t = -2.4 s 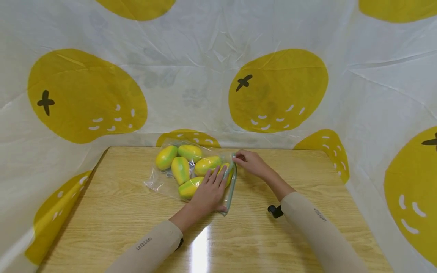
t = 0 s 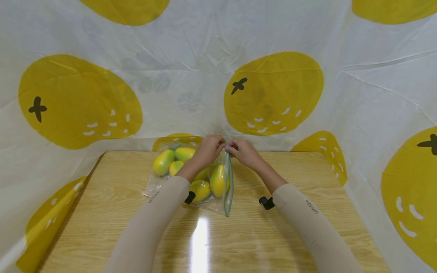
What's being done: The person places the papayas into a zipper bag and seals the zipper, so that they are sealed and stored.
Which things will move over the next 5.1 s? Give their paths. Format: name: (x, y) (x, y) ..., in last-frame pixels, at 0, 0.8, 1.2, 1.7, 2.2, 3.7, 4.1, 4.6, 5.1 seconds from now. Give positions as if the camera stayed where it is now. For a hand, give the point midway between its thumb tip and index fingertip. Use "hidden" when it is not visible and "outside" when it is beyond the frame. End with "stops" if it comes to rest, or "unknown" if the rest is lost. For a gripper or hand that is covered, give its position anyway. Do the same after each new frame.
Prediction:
left hand: (230, 145) (227, 144) (225, 143) (224, 140) (227, 139) (223, 143) (199, 151) (169, 164) (174, 173)
right hand: (231, 150) (231, 156) (233, 163) (238, 174) (242, 185) (248, 211) (249, 181) (231, 168) (229, 173)

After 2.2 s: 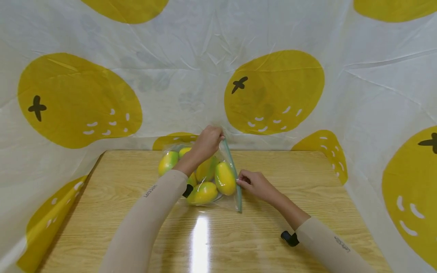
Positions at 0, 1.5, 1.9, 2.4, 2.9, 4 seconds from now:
clear zipper bag of papayas: (198, 176) (198, 177) (199, 178) (198, 178) (200, 178) (224, 174)
left hand: (228, 138) (223, 143) (199, 151) (170, 163) (174, 172) (200, 167)
right hand: (242, 184) (248, 210) (249, 180) (231, 167) (229, 172) (258, 166)

